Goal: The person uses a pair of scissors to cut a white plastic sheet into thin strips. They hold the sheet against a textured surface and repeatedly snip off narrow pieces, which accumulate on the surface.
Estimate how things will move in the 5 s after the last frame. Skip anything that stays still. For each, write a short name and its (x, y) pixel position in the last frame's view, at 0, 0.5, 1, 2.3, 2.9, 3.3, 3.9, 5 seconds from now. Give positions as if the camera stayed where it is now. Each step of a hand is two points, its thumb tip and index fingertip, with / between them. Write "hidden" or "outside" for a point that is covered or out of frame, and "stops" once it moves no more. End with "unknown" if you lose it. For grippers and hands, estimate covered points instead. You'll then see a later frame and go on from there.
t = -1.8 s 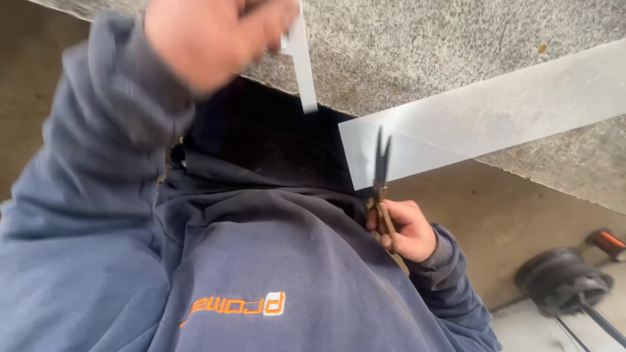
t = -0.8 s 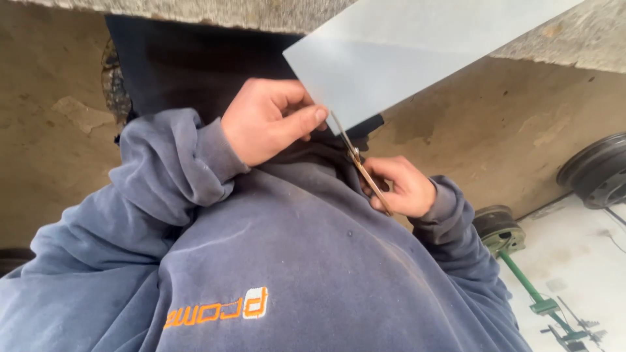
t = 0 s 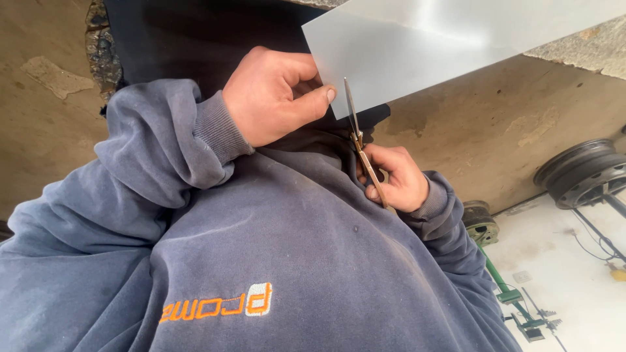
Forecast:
brass-handled scissors: (359, 142) (359, 141) (358, 140) (361, 146) (362, 143) (363, 141) (362, 133) (549, 18)
long white plastic sheet: (455, 35) (456, 33) (458, 30) (447, 32) (455, 38) (464, 54) (474, 42) (506, 22)
thin white plastic strip: hidden hidden hidden hidden hidden (343, 113) (344, 115) outside
left hand: (330, 92)/(343, 83) (331, 94)/(344, 85) (330, 95)/(344, 86) (321, 74)/(333, 68) (327, 90)/(337, 84) (334, 101)/(338, 105) (336, 106)/(345, 107) (316, 108)/(309, 100)
right hand: (364, 192)/(361, 172) (362, 194)/(361, 172) (362, 190)/(363, 173) (363, 189)/(365, 178) (362, 184)/(364, 174) (362, 183)/(365, 175) (361, 178)/(364, 169) (465, 127)/(454, 61)

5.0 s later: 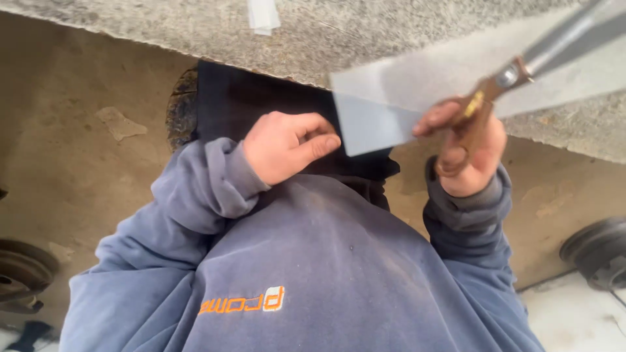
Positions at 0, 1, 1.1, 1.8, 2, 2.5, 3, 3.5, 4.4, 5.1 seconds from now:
brass-handled scissors: (504, 80) (358, 169) (359, 168) (360, 168) (359, 168) (362, 168) (363, 170) (365, 170) (366, 170) (367, 178)
long white plastic sheet: (474, 83) (433, 75) (431, 76) (428, 80) (425, 80) (424, 81) (421, 88) (426, 90) (425, 103) (430, 99)
thin white plastic strip: hidden hidden hidden hidden hidden hidden hidden hidden (335, 150) (300, 117)
left hand: (337, 143)/(332, 139) (331, 126)/(333, 129) (334, 127)/(335, 131) (334, 131)/(337, 135) (334, 132)/(336, 137) (335, 132)/(337, 136) (332, 133)/(334, 139) (335, 135)/(339, 138) (333, 143)/(340, 149) (294, 113)/(288, 108)
right hand: (450, 156)/(444, 110) (360, 208)/(364, 200) (358, 206)/(364, 198) (355, 208)/(363, 200) (356, 209)/(363, 200) (358, 209)/(366, 202) (361, 210)/(370, 202) stops

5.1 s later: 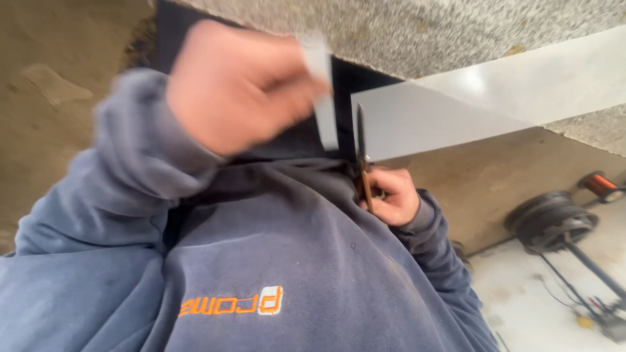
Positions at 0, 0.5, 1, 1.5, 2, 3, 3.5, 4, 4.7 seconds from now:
brass-handled scissors: (365, 163) (516, 150) (367, 182) (353, 160) (354, 158) (354, 160) (355, 160) (359, 158) (361, 156)
long white plastic sheet: (489, 98) (489, 98) (513, 64) (481, 79) (467, 74) (452, 74) (450, 80) (451, 96) (453, 98)
thin white plastic strip: (322, 93) outside hidden hidden hidden hidden hidden hidden hidden
left hand: (317, 87)/(308, 81) (284, 7)/(235, 29) (345, 105)/(344, 111) (347, 104)/(345, 106) (347, 100)/(347, 103) (343, 95)/(344, 98) (342, 110)/(343, 113) (343, 127)/(347, 128) (342, 118)/(343, 123)
right hand: (359, 200)/(363, 192) (439, 200)/(454, 169) (366, 222)/(368, 205) (351, 205)/(355, 192) (351, 202)/(356, 192) (349, 199)/(351, 191) (349, 199)/(351, 191) (351, 199)/(353, 190) (350, 196)/(349, 184)

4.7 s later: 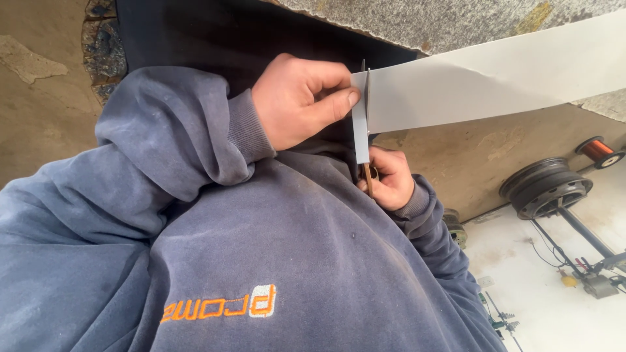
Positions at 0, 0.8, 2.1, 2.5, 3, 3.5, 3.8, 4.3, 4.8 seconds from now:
brass-handled scissors: (370, 137) (402, 159) (365, 147) (362, 140) stops
long white plastic sheet: (489, 78) (570, 96) (513, 48) (497, 49) (495, 52) (488, 51) stops
thin white plastic strip: (360, 117) outside hidden hidden hidden hidden hidden hidden hidden
left hand: (356, 97)/(355, 102) outside (360, 99)/(365, 98) (360, 93)/(369, 89) (360, 94)/(360, 94) (356, 96)/(361, 96) (356, 98)/(361, 98) (357, 99)/(357, 102) (358, 103)/(354, 105)
right hand: (357, 180)/(356, 166) (384, 202)/(389, 190) (366, 200)/(362, 177) (356, 189)/(356, 169) (351, 184)/(358, 168) (349, 183)/(358, 171) (351, 187)/(359, 171) (350, 182)/(358, 173) (355, 186)/(357, 174)

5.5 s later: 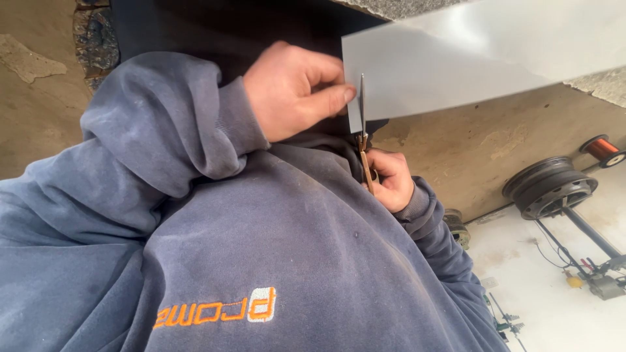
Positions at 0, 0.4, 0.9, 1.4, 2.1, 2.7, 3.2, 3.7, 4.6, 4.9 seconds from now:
brass-handled scissors: (364, 140) (365, 138) (369, 135) (370, 133) (391, 144) (374, 160) (352, 137) (348, 126) stops
long white plastic sheet: (481, 51) (483, 54) (486, 69) (492, 66) (506, 59) (464, 48) (476, 55) (471, 48) stops
left hand: (351, 92)/(352, 93) (353, 98)/(356, 103) (354, 101)/(357, 104) (356, 102)/(354, 112) outside (342, 102)/(341, 93) (347, 82)/(343, 82) (344, 76)/(348, 76) stops
right hand: (357, 184)/(359, 172) (356, 180)/(358, 170) (359, 179)/(361, 166) (359, 178)/(357, 165) (378, 188)/(381, 172) (384, 205)/(383, 189) (353, 186)/(350, 169) (349, 182)/(345, 164) (343, 181)/(342, 161) (339, 180)/(341, 164)

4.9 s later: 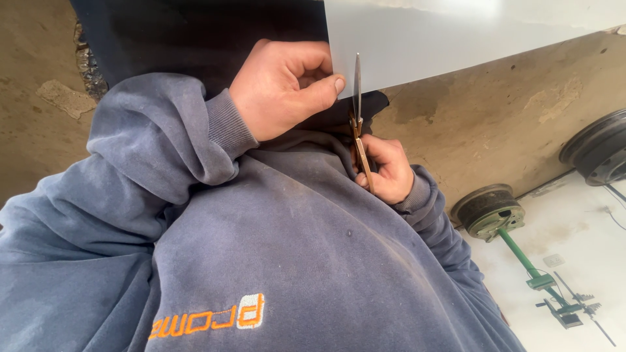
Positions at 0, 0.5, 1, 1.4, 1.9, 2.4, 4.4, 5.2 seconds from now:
brass-handled scissors: (358, 123) (359, 123) (360, 126) (359, 126) (362, 123) (365, 125) (459, 104) (357, 152)
long white plastic sheet: (465, 31) (465, 31) (453, 34) (451, 31) (455, 34) (457, 35) outside (451, 13)
thin white plastic strip: hidden hidden hidden hidden hidden (341, 96) outside hidden
left hand: (340, 82)/(348, 82) (339, 85)/(347, 85) (335, 67)/(329, 76) (332, 73)/(333, 80) (336, 87)/(343, 89) (335, 81)/(349, 83) outside (316, 75)/(328, 71)
right hand: (356, 181)/(358, 164) (355, 175)/(359, 163) (354, 175)/(357, 161) (353, 173)/(358, 165) (356, 171)/(356, 159) (356, 175)/(359, 164) (396, 179)/(394, 154) (358, 197)/(358, 176)

